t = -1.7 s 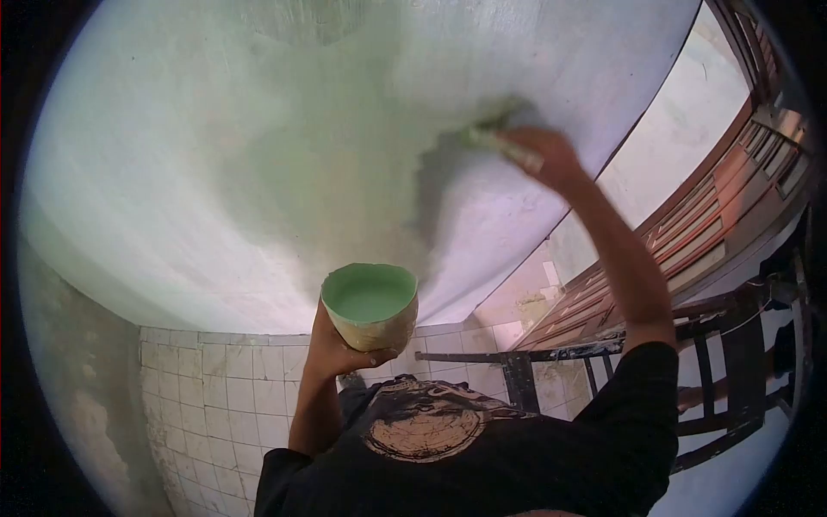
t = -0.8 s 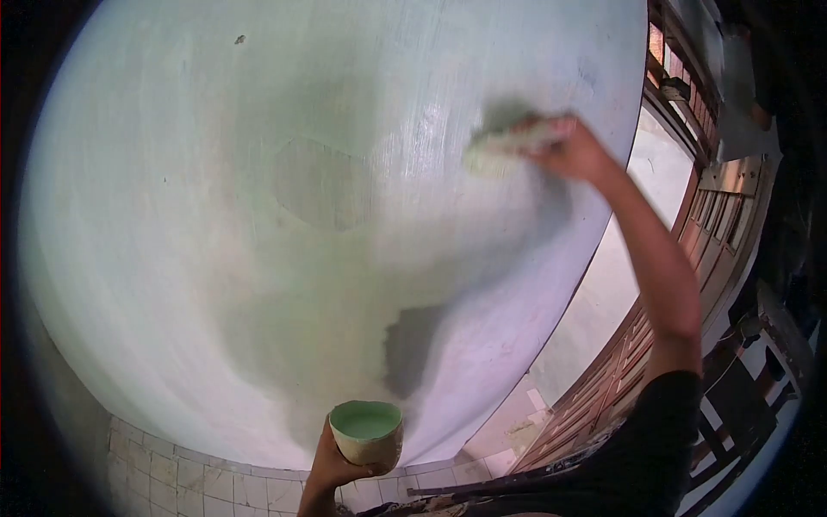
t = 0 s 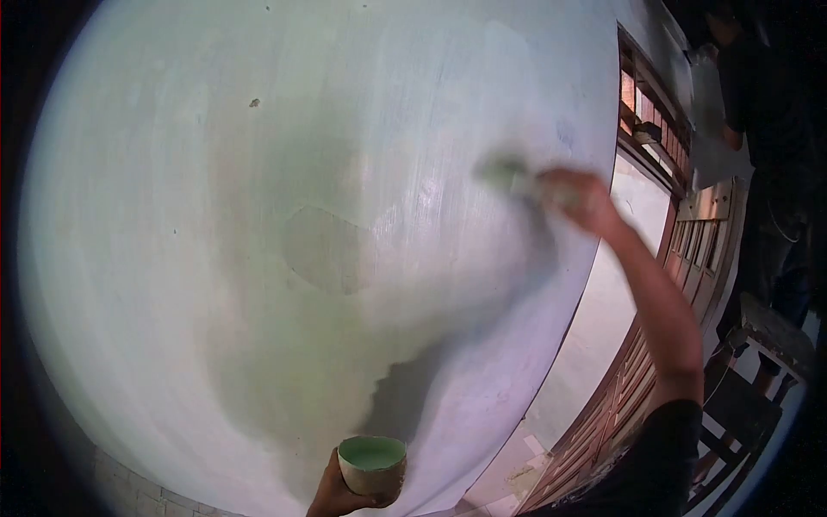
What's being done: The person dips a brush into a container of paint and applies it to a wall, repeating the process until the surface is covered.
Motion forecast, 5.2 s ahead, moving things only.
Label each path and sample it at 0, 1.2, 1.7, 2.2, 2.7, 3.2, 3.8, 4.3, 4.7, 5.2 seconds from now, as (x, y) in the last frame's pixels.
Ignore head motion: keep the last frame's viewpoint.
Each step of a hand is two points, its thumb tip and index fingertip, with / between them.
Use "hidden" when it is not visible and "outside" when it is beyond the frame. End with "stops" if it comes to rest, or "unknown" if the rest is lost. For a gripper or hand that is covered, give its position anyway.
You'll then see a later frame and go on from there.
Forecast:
paintbrush with yellow label: (527, 186) hidden (491, 346) (480, 379) (471, 407) (457, 412) (509, 375) (447, 457) (465, 401) (445, 453)
container of green paint: (372, 464) (344, 466) (340, 465) (346, 468) (348, 478) (322, 472) (318, 466) (325, 467) (322, 469) (325, 474)
left hand: (385, 501)/(359, 444) (358, 498)/(343, 450) (348, 501)/(342, 447) (355, 503)/(346, 452) (356, 507)/(343, 456) (310, 498)/(331, 449) (302, 492)/(336, 449) stops
right hand: (546, 201)/(539, 179) (540, 141)/(541, 127) (500, 349)/(492, 334) (520, 211)/(523, 214) (480, 413)/(486, 405) (459, 415)/(466, 413) (502, 351)/(497, 344) (448, 451)/(452, 450) (470, 402)/(474, 396) (447, 449)/(451, 449)

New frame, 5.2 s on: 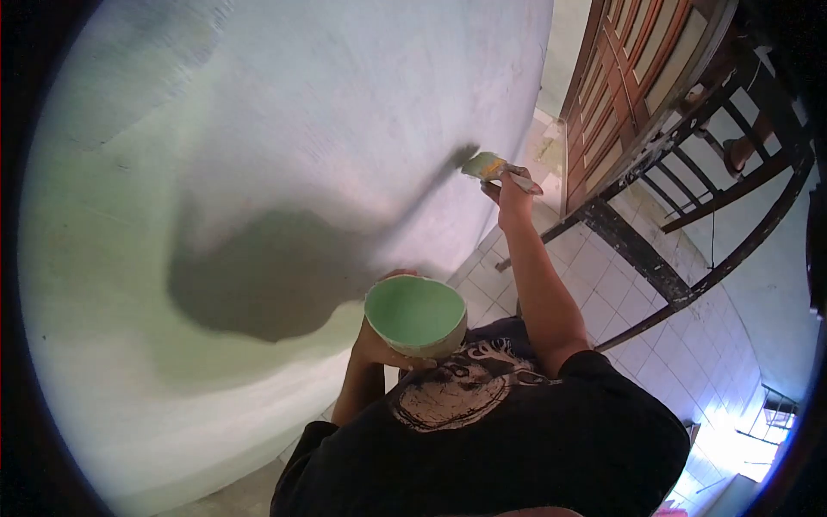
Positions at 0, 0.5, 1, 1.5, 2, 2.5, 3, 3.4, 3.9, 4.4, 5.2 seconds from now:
paintbrush with yellow label: (499, 171) (495, 72) (482, 120) (484, 139) outside (501, 166) (495, 106) (491, 149) (480, 109) outside outside
container of green paint: (416, 317) (412, 318) (410, 312) (416, 307) (408, 315) (434, 311) (441, 310) (434, 311) (434, 318) (423, 327) (507, 288)
left hand: (424, 365)/(407, 275) (420, 369)/(407, 273) (416, 362)/(399, 269) (419, 361)/(411, 268) (417, 367)/(406, 273) (434, 365)/(426, 269) (443, 362)/(435, 266) (434, 360)/(425, 270) (433, 367)/(427, 275) (436, 377)/(412, 285) (526, 339)/(477, 254)
right hand: (499, 164)/(501, 162) (516, 80)/(511, 70) (486, 117)/(488, 111) (492, 137)/(496, 135) outside (502, 160)/(506, 157) (510, 117)/(512, 109) (494, 141)/(497, 139) (495, 119)/(502, 117) outside outside

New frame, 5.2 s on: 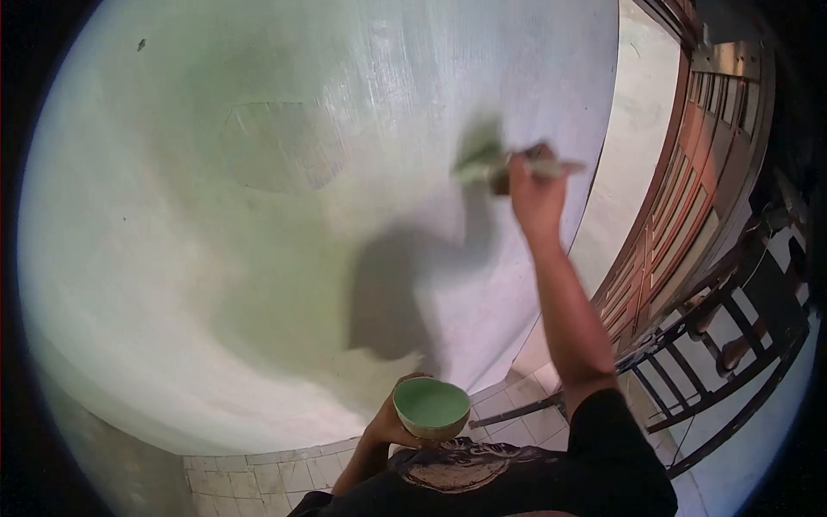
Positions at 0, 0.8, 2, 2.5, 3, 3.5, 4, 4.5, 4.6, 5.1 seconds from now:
paintbrush with yellow label: (509, 168) (496, 182) hidden (506, 123) (492, 190) (480, 237) (495, 69) outside outside (501, 182)
container of green paint: (432, 408) (458, 425) hidden (394, 418) (399, 417) (396, 416) (394, 410) (397, 411) (396, 411) (388, 405)
left hand: (428, 448)/(423, 378) (474, 458)/(440, 397) unknown
right hand: (514, 163)/(523, 165) (510, 183)/(490, 170) unknown

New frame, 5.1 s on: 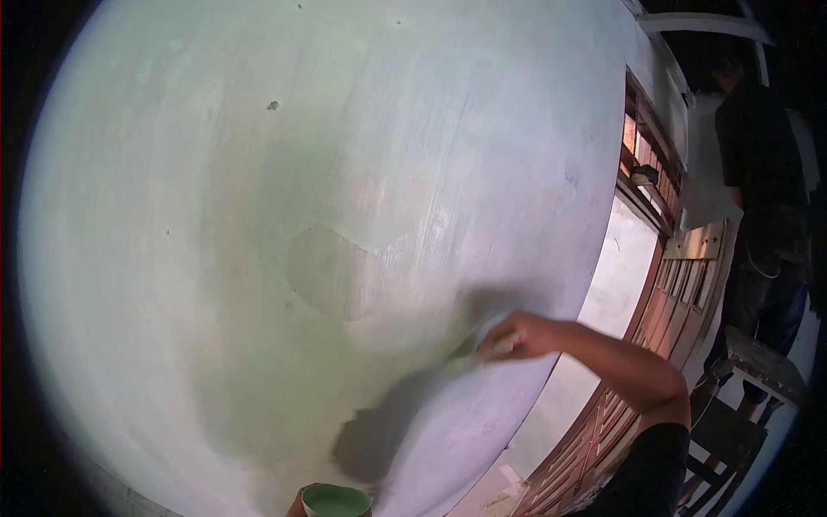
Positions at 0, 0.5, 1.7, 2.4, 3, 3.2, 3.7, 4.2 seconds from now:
paintbrush with yellow label: (478, 355) (543, 67) (441, 443) (473, 418) (426, 476) (443, 422) (410, 485) hidden
container of green paint: (336, 503) (337, 506) outside (325, 502) (275, 476) (277, 477) (277, 475) hidden
left hand: outside/(335, 491) outside/(331, 491) outside/(333, 497) outside/(335, 472) (258, 491)/(294, 463) stops
right hand: (497, 344)/(486, 334) (555, 74)/(549, 60) (440, 448)/(438, 445) (474, 429)/(479, 421) (429, 476)/(432, 474) (449, 425)/(451, 425) (418, 478)/(423, 480) unknown

